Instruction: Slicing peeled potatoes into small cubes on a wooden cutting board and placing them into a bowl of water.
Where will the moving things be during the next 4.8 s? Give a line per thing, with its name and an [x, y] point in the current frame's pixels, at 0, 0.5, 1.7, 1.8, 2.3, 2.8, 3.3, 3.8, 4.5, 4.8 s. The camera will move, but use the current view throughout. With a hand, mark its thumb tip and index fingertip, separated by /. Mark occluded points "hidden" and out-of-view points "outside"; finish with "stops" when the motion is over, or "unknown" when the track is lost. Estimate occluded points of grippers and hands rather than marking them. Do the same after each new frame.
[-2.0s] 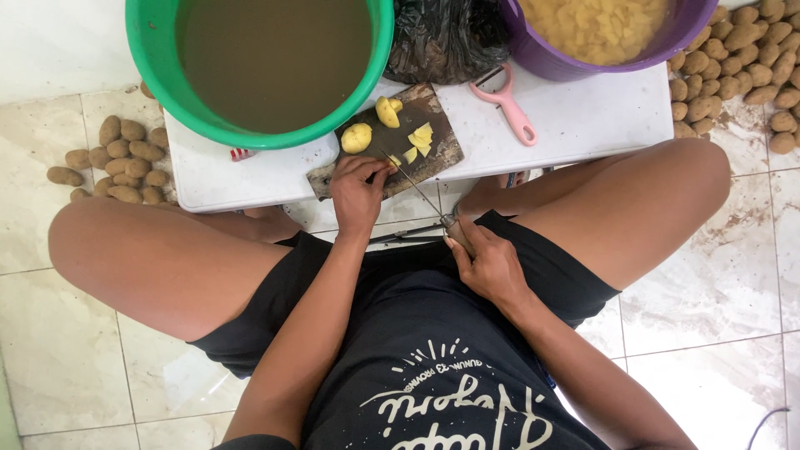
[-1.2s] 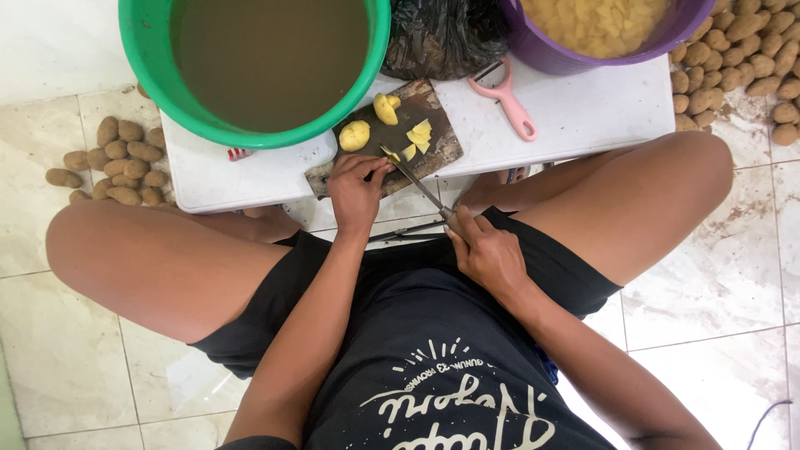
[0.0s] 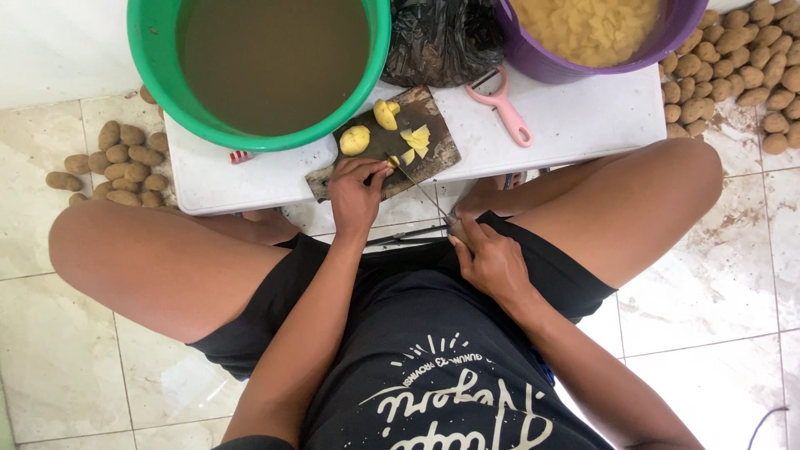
kitchen knife: [438, 207] [454, 202] [428, 210] [428, 210] [429, 205] [441, 205] [429, 210] [428, 205] [440, 214] [434, 212]
right hand: [453, 242]/[461, 216] [474, 243]/[483, 222] [451, 248]/[454, 220] [451, 247]/[454, 219] [451, 241]/[457, 215] [460, 245]/[473, 218] [455, 250]/[456, 221] [450, 241]/[452, 211] [456, 246]/[462, 218] [455, 248]/[460, 222]

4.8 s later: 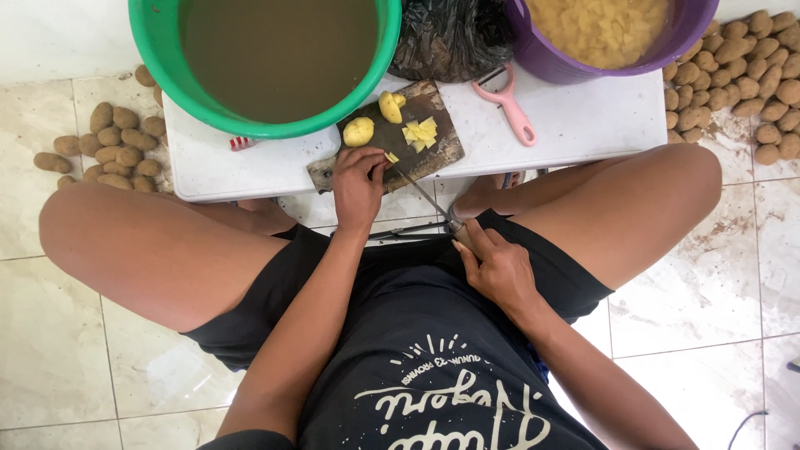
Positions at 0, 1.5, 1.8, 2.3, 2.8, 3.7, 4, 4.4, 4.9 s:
kitchen knife: [439, 209] [447, 211] [449, 208] [450, 209] [449, 207] [442, 198] [458, 215] [467, 209] [469, 189]
peeled potato piece: [390, 157] [395, 153] [397, 154] [397, 153] [399, 156] [398, 156] [401, 159] [403, 154] [407, 136]
left hand: [384, 159]/[385, 157] [397, 159]/[392, 161] [397, 159]/[393, 163] [397, 159]/[394, 163] [394, 159]/[392, 162] [393, 158]/[392, 160] [397, 157]/[392, 163] [404, 156]/[400, 156] [415, 134]/[401, 131]
right hand: [458, 247]/[465, 221] [464, 248]/[473, 220] [466, 249]/[476, 222] [465, 243]/[472, 214] [465, 240]/[469, 211] [462, 232]/[464, 204] [477, 252]/[482, 223] [484, 242]/[492, 214] [502, 224]/[501, 203]

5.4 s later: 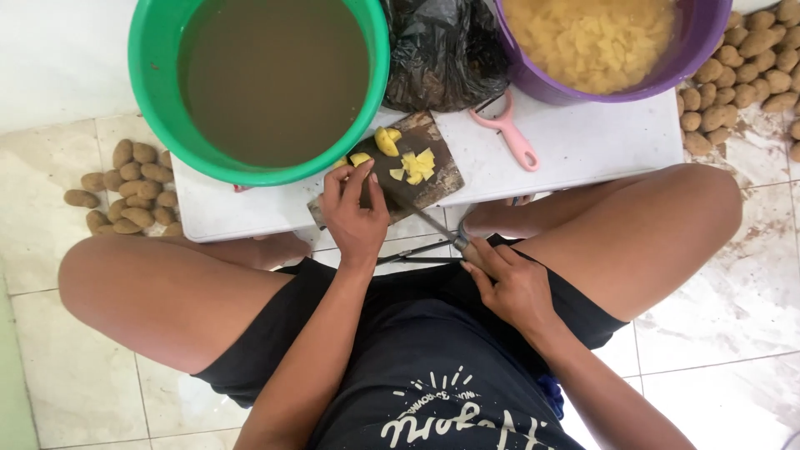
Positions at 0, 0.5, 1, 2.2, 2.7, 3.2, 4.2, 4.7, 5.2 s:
kitchen knife: [440, 229] [451, 226] [460, 223] [445, 217] [433, 215] [417, 221] [406, 216] [421, 228] [417, 225]
peeled potato wedge: [394, 134] [394, 134] [394, 143] [376, 204] [381, 193] stops
left hand: [369, 175]/[375, 160] [386, 169]/[381, 146] [396, 149]/[385, 131] [367, 205]/[363, 202] [382, 198]/[380, 189] stops
right hand: [467, 266]/[470, 238] [472, 263]/[478, 236] [474, 257]/[485, 231] [467, 252]/[469, 225] [451, 263]/[464, 239] [437, 266]/[440, 235] [424, 264]/[429, 235] [447, 278]/[453, 247] [441, 273]/[445, 245]

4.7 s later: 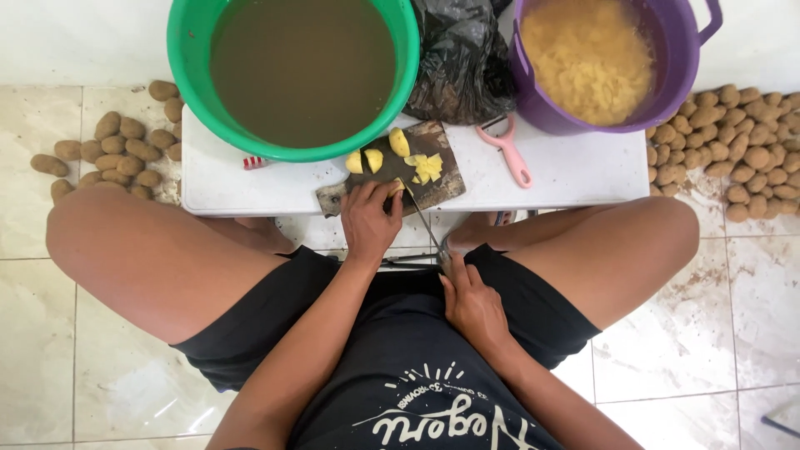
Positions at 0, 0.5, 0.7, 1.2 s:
right hand: [445, 278]/[455, 250] [441, 271]/[449, 245] [440, 270]/[447, 244] [436, 267]/[444, 235]

